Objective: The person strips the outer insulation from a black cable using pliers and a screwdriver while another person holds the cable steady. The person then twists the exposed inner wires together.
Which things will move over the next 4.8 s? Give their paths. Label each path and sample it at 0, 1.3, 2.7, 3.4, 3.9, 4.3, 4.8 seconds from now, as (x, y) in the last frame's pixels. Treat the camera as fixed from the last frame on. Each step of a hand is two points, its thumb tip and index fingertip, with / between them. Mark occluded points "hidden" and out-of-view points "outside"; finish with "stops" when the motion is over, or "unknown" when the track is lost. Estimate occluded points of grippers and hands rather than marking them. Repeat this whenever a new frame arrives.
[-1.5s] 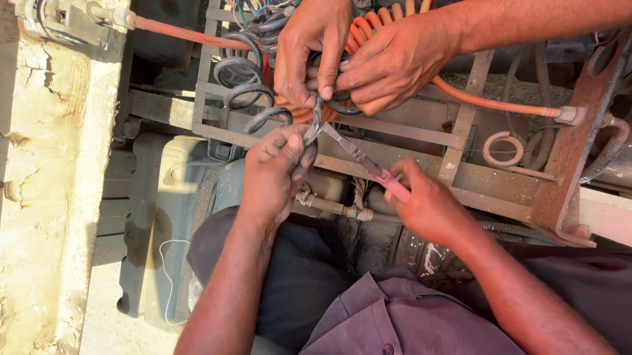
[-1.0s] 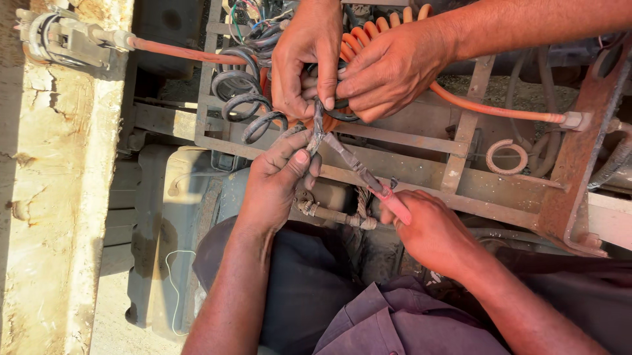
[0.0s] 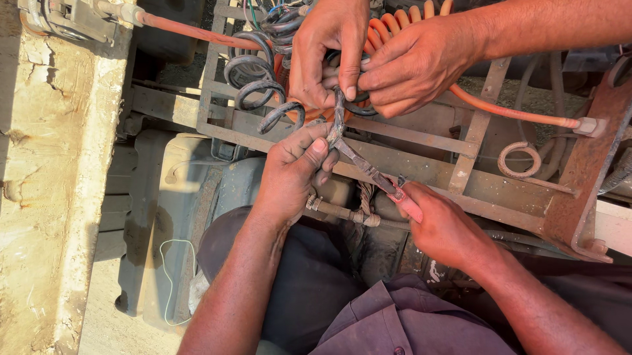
pink-handled pliers: (383, 182) (414, 161) (373, 184) (375, 176) (376, 169) (351, 181) (368, 177)
black coiled cable: (259, 91) (238, 95) stops
left hand: (322, 137)/(338, 126) (331, 150)/(328, 130) (296, 136)/(319, 141) (301, 133)/(313, 146) (310, 143)/(320, 151) (295, 135)/(322, 121) (289, 130)/(319, 113)
right hand: (409, 211)/(405, 204) (438, 189)/(456, 174) (393, 222)/(374, 210) (402, 233)/(368, 187) (412, 209)/(392, 196) (380, 250)/(355, 231) (389, 245)/(362, 231)

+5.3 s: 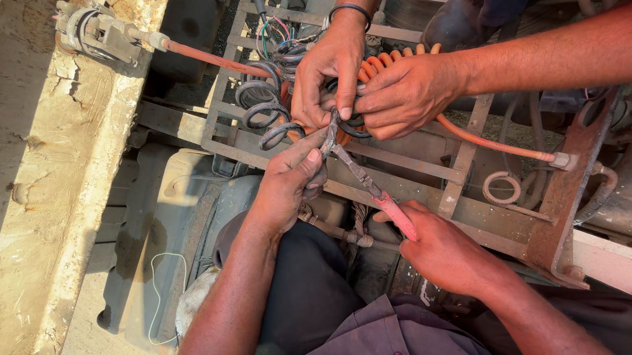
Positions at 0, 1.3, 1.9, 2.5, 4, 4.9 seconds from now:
pink-handled pliers: (375, 191) (376, 188) (367, 185) (371, 180) (379, 178) (359, 185)
black coiled cable: (265, 109) (268, 113) (270, 126) (285, 155) (256, 101) (255, 99)
left hand: (316, 150)/(331, 128) (358, 173)/(336, 175) (364, 176)/(338, 180) (361, 176)/(334, 182) (320, 132)/(330, 137) (319, 129)/(337, 134)
right hand: (402, 243)/(385, 214) (396, 221)/(396, 190) (380, 201)/(394, 195) (395, 202)/(408, 182) (395, 226)/(389, 217) (374, 232)/(358, 216)

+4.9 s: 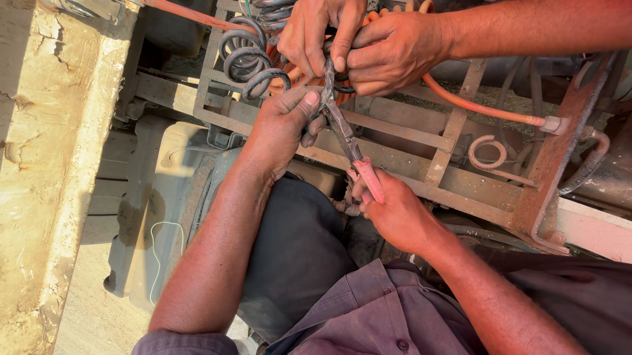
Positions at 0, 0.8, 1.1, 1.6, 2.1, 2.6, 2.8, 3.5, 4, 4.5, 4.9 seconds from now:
pink-handled pliers: (354, 153) (361, 151) (359, 140) (354, 131) (360, 136) (364, 133) (366, 137) (367, 147) (366, 144) (373, 143) (394, 58)
black coiled cable: (247, 58) (258, 73) (268, 75) (285, 96) (276, 70) (256, 61) (253, 58) (244, 56) (248, 58) (245, 56) (266, 77)
left hand: (313, 92)/(331, 98) (357, 137)/(329, 137) (355, 128)/(329, 131) (354, 120)/(332, 127) (340, 112)/(324, 104) (300, 90)/(310, 102) (312, 94)/(319, 107) (329, 105)/(330, 107) (335, 94)/(326, 98) (333, 112)/(335, 114) (338, 109)/(335, 112)
right hand: (368, 200)/(353, 184) (372, 172)/(379, 162) (366, 154)/(382, 154) (364, 149)/(376, 148) (371, 164)/(377, 155) (379, 148)/(396, 144) (384, 151)/(394, 140) (381, 181)/(388, 172) (379, 184)/(389, 174) (392, 184)/(386, 179) (455, 43)/(458, 4)

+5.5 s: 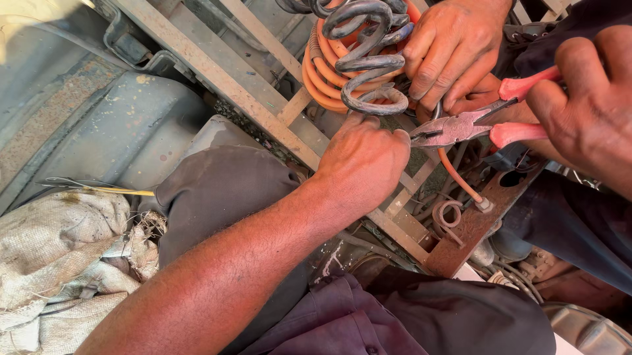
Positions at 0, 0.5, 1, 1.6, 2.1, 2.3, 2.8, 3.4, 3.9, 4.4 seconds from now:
pink-handled pliers: (474, 124) (482, 130) (479, 162) (530, 181) (432, 206) (434, 147) (420, 215) (467, 224) (510, 157) (514, 131)
black coiled cable: (367, 63) (358, 73) (353, 57) (368, 62) (363, 46) (360, 71) (369, 86) (365, 42) (386, 69) (404, 65)
left hand: (390, 152)/(386, 151) (432, 168)/(387, 160) (453, 161)/(394, 168) (432, 171)/(400, 161) (455, 180)/(411, 171) (457, 165)/(418, 151) (430, 171)/(405, 142) (422, 171)/(410, 163) (415, 167)/(411, 170) (418, 162)/(416, 163)
right hand: (505, 134)/(568, 98) (515, 143)/(574, 127) (515, 214)/(499, 193) (543, 254)/(522, 230) (424, 241)/(406, 209) (406, 209)/(430, 189) (379, 201)/(396, 184) (440, 259)/(459, 240) (595, 191)/(594, 140) (576, 138)/(622, 99)

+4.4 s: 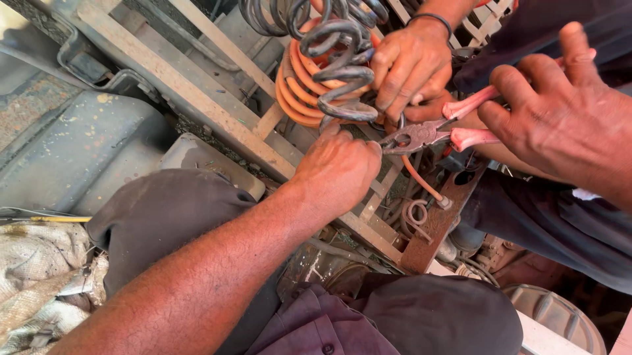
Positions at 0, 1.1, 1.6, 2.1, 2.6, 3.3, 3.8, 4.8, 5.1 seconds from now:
pink-handled pliers: (436, 132) (404, 158) (464, 159) (431, 129) (438, 131) (418, 179) (458, 171) (358, 194) (349, 179)
black coiled cable: (343, 73) (302, 57) (315, 57) (335, 56) (345, 58) (334, 59) (327, 54) (293, 40) (307, 38)
left hand: (361, 162)/(359, 164) (406, 163)/(362, 157) (384, 162)/(361, 161) (372, 156)/(367, 156) (374, 161)/(370, 159) (379, 165)/(364, 165) (357, 174)/(355, 160) (356, 133)/(343, 136) (351, 121)/(346, 129)
right hand: (481, 137)/(509, 105) (427, 205)/(415, 199) (484, 198)/(478, 183) (464, 132)/(493, 90) (471, 137)/(513, 102) (435, 227)/(427, 228) (500, 206)/(486, 189) (353, 245)/(345, 225) (350, 236)/(340, 212)

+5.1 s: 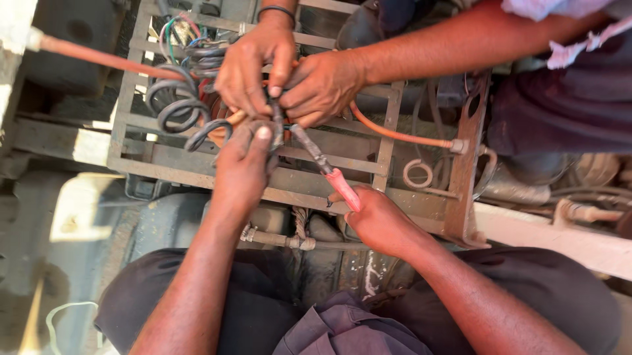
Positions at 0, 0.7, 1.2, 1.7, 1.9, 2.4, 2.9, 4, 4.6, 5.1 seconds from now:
pink-handled pliers: (326, 168) (316, 170) (281, 179) (290, 182) (294, 171) (294, 172) (295, 163) (282, 176) (286, 177) (302, 160)
black coiled cable: (181, 108) (201, 104) (186, 85) (184, 100) (186, 97) (192, 105) (188, 97) (191, 117) (193, 106) (189, 101)
left hand: (268, 130)/(280, 135) (264, 142)/(275, 146) (227, 122)/(260, 122) (226, 124)/(255, 123) (239, 126)/(258, 134) (231, 120)/(264, 119) (253, 130)/(259, 128) (284, 160)/(248, 148) (263, 133)/(258, 134) (267, 141)/(256, 136)
right hand: (353, 218)/(337, 200) (355, 194)/(342, 190) (317, 245)/(307, 230) (331, 226)/(296, 209) (336, 210)/(308, 188) (306, 193)/(298, 206) (317, 195)/(321, 182) (306, 201)/(307, 189) (303, 225)/(298, 207) (342, 197)/(330, 189)

